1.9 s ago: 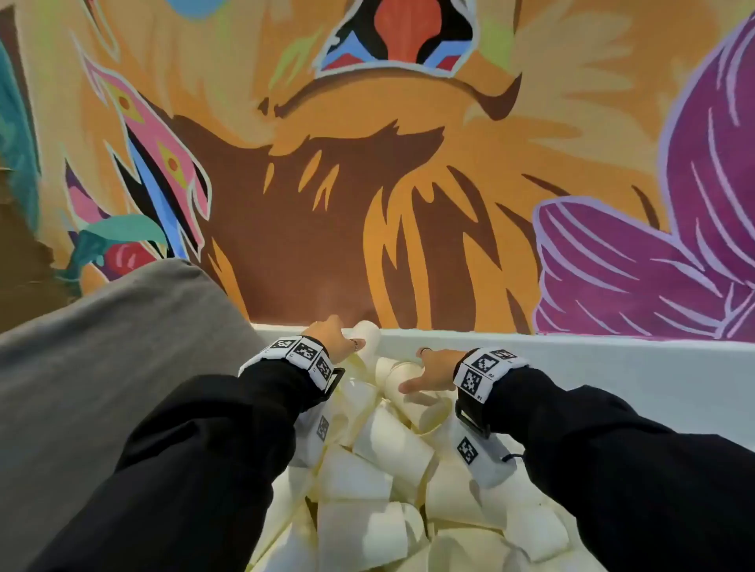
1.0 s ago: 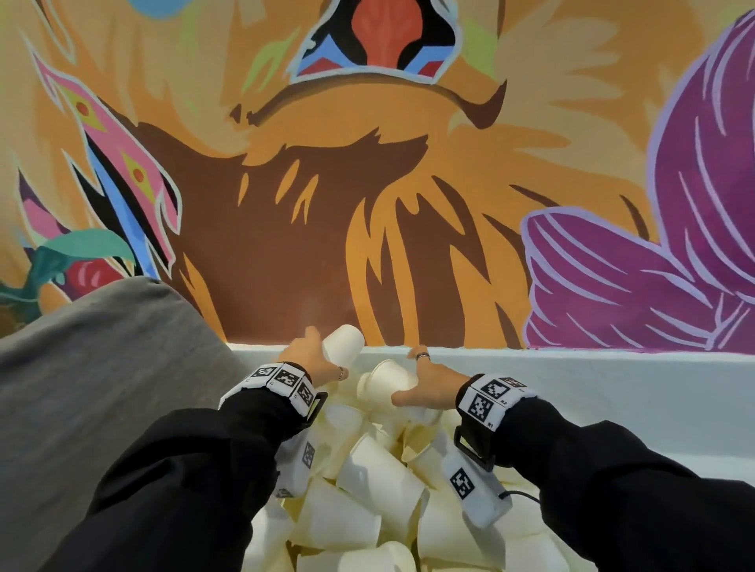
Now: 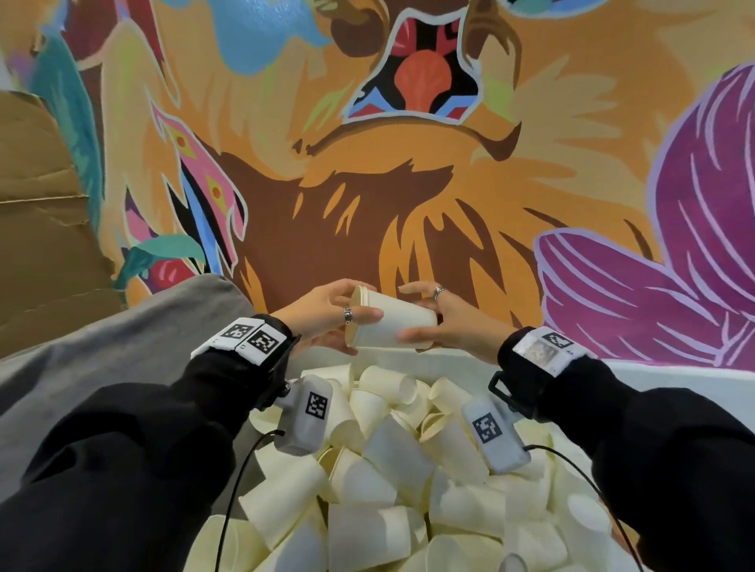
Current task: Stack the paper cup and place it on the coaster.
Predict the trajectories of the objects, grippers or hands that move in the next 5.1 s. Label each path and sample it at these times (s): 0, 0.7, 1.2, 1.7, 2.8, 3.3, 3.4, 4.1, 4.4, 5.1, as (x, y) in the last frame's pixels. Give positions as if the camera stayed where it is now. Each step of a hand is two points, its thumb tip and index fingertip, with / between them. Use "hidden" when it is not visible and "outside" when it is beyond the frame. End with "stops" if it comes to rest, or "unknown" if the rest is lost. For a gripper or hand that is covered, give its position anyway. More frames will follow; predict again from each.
stack of white paper cups: (387, 320) (348, 323) (331, 327) (337, 339) (273, 329) (276, 317) (286, 319) (275, 332) (256, 336) (246, 325)
white paper cup: hidden (384, 445) (400, 374) (351, 342) hidden hidden hidden hidden hidden hidden
white paper cup: hidden hidden hidden hidden (328, 403) (357, 334) (356, 334) hidden hidden hidden
white paper cup: hidden hidden hidden hidden (274, 408) (274, 408) (274, 408) (274, 408) (274, 408) (292, 397)
left hand: (380, 316)/(377, 296) (348, 320)/(336, 295) (329, 322)/(315, 299) (342, 339)/(331, 314) (274, 321)/(258, 299) (274, 310)/(257, 292) (283, 309)/(269, 294) (272, 324)/(259, 304) (257, 325)/(242, 308) (244, 315)/(228, 295)
right hand: (397, 333)/(401, 291) (380, 467)/(397, 398) (388, 391)/(404, 342) (350, 373)/(348, 307) (325, 419)/(359, 378) (367, 361)/(375, 316) (365, 359)/(370, 309) (319, 401)/(336, 376) (302, 428)/(316, 401) (300, 400)/(302, 376)

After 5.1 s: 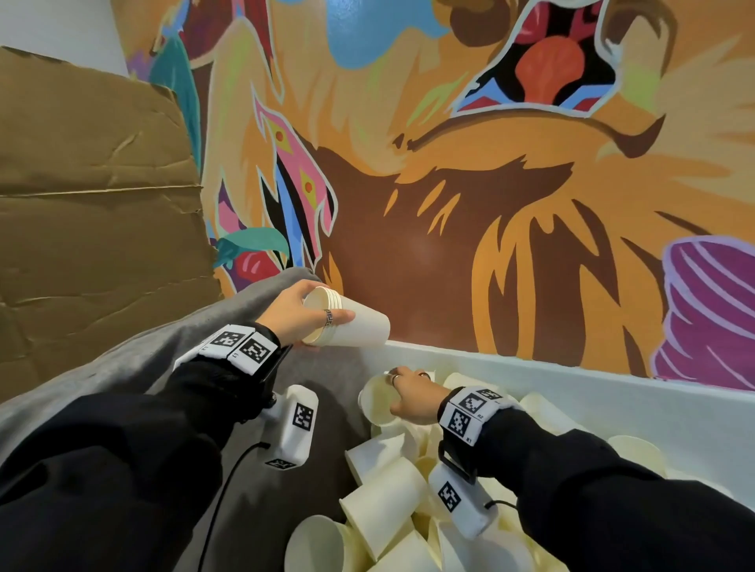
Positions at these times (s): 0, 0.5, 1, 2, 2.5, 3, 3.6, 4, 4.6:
stack of white paper cups: (348, 321) (370, 298) (472, 303) (438, 330) (394, 330) (396, 310) (448, 315) (564, 349) outside
white paper cup: (381, 399) (459, 354) (526, 334) hidden hidden hidden hidden hidden hidden
white paper cup: hidden (455, 434) (455, 434) (455, 434) (450, 433) (456, 379) (510, 341) (585, 354) hidden
left hand: (349, 311)/(329, 290) (367, 285)/(345, 266) (460, 289)/(439, 268) (436, 317)/(410, 296) (395, 316)/(370, 296) (395, 296)/(371, 277) (443, 298)/(420, 279) (564, 330)/(538, 308) outside/(752, 346)
right hand: (393, 403)/(390, 378) (440, 359)/(472, 334) (516, 368)/(523, 292) (493, 349)/(497, 368) (453, 416)/(457, 426) (428, 358)/(468, 349) (490, 366)/(514, 308) (570, 383)/(570, 319) outside

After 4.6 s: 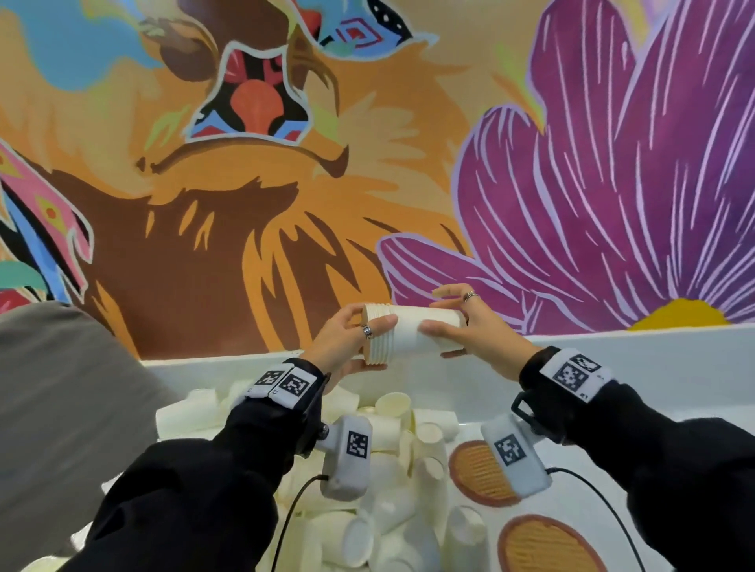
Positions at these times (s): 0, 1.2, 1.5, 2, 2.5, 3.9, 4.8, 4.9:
stack of white paper cups: (412, 333) (498, 407) (491, 438) (486, 433) stops
stack of white paper cups: hidden hidden hidden hidden hidden (174, 384) (116, 393) (134, 385)
white paper cup: hidden hidden hidden hidden hidden hidden (219, 413) (229, 389)
left hand: (394, 318)/(383, 311) (465, 389)/(460, 388) (439, 386)/(435, 385) (389, 391)/(390, 387) (326, 398)/(330, 396) (200, 381)/(183, 365) (152, 388)/(136, 374) (165, 385)/(147, 363)
right hand: (419, 322)/(431, 293) (485, 415)/(494, 385) (479, 452)/(488, 417) (486, 433)/(496, 397) (393, 402)/(394, 403) (217, 372)/(227, 368) (212, 395)/(229, 390) (222, 379)/(236, 373)

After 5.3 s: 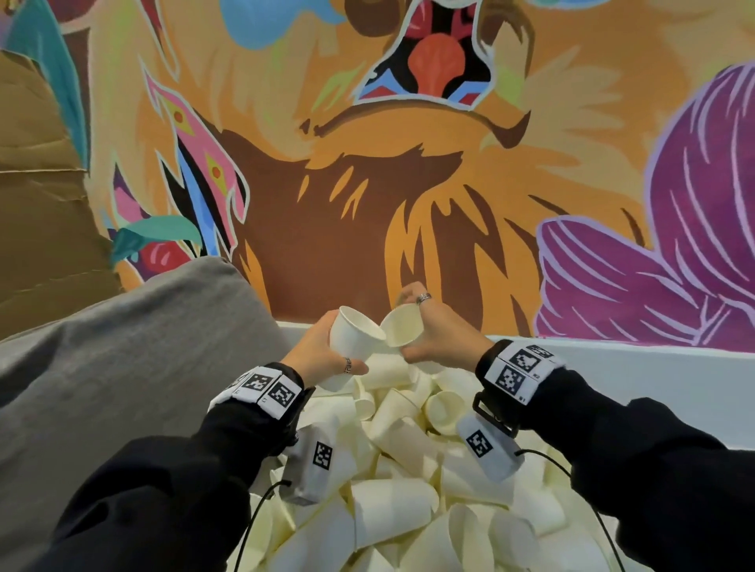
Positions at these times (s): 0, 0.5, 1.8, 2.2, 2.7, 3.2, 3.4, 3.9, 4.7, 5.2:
stack of white paper cups: (353, 342) (358, 342) (319, 356) (327, 352) (357, 353) (308, 347) (295, 348) (289, 352) (307, 340) (252, 352)
white paper cup: (405, 327) (413, 289) hidden hidden hidden hidden hidden hidden hidden hidden
white paper cup: (394, 508) (394, 508) (386, 513) (416, 386) (387, 294) hidden hidden hidden hidden hidden
white paper cup: hidden hidden hidden hidden hidden (346, 487) (346, 487) (349, 466) (308, 318) hidden
left hand: (367, 365)/(355, 318) (373, 374)/(361, 321) (342, 378)/(323, 335) (349, 376)/(331, 334) (380, 384)/(364, 330) (334, 373)/(311, 327) (318, 372)/(301, 332) (308, 375)/(290, 335) (336, 374)/(324, 324) (277, 374)/(263, 340)
right hand: (395, 354)/(397, 306) (401, 291)/(425, 253) (404, 530)/(375, 467) (431, 423)/(411, 350) (369, 318)/(404, 260) (347, 374)/(360, 357) (354, 494)/(348, 431) (353, 496)/(339, 434) (307, 321)/(322, 290) (307, 441)/(303, 405)

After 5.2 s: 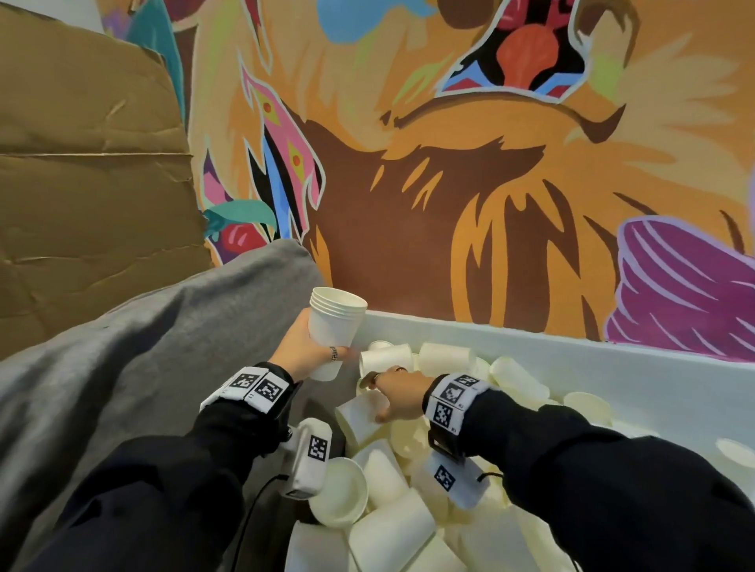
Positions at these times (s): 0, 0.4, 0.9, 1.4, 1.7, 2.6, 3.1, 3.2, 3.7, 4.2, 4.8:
stack of white paper cups: (334, 328) (327, 327) (350, 319) (453, 309) (539, 308) outside outside outside outside outside hidden
white paper cup: (362, 416) (357, 425) (414, 294) (455, 278) hidden hidden hidden hidden hidden hidden hidden
left hand: (355, 351)/(345, 318) (350, 351)/(342, 321) (368, 345)/(361, 311) (465, 352)/(450, 303) (545, 344)/(515, 295) outside/(723, 325) outside outside outside outside (553, 409)/(538, 392)
right hand: (373, 417)/(368, 384) (380, 427)/(349, 390) (399, 307)/(421, 260) (447, 279)/(446, 273) (527, 285)/(526, 250) outside outside outside outside outside (592, 472)/(578, 440)

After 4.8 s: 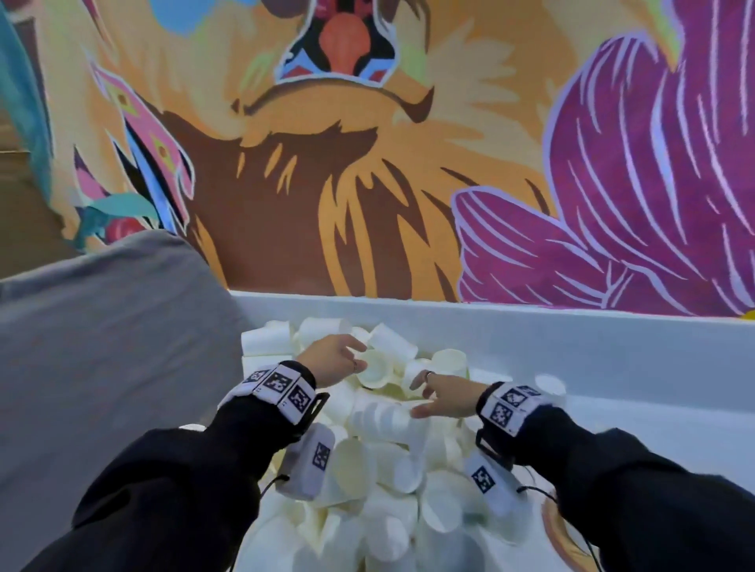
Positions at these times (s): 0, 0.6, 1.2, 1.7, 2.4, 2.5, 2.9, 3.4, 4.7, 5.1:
white paper cup: (401, 425) (373, 417) (348, 356) (329, 331) (321, 329) (323, 328) (319, 332) (303, 334) (300, 310) (324, 318)
white paper cup: hidden hidden hidden (423, 378) (406, 332) (391, 305) (364, 307) (333, 328) hidden hidden
white paper cup: hidden (345, 469) (345, 469) (345, 469) (345, 469) (345, 469) (345, 469) (345, 469) (345, 435) (380, 296)
left hand: (366, 361)/(365, 349) (337, 372)/(340, 357) (342, 391)/(347, 341) (334, 361)/(322, 328) (326, 357)/(312, 325) (327, 357)/(314, 323) (320, 361)/(311, 322) (321, 348)/(310, 314) (306, 332)/(291, 306) (326, 329)/(313, 316)
right hand: (408, 411)/(413, 387) (380, 434)/(386, 388) (360, 352)/(364, 326) (418, 373)/(422, 346) (394, 349)/(399, 310) (384, 326)/(392, 284) (368, 334)/(346, 285) (341, 349)/(313, 296) (356, 406)/(341, 393) (397, 293)/(394, 274)

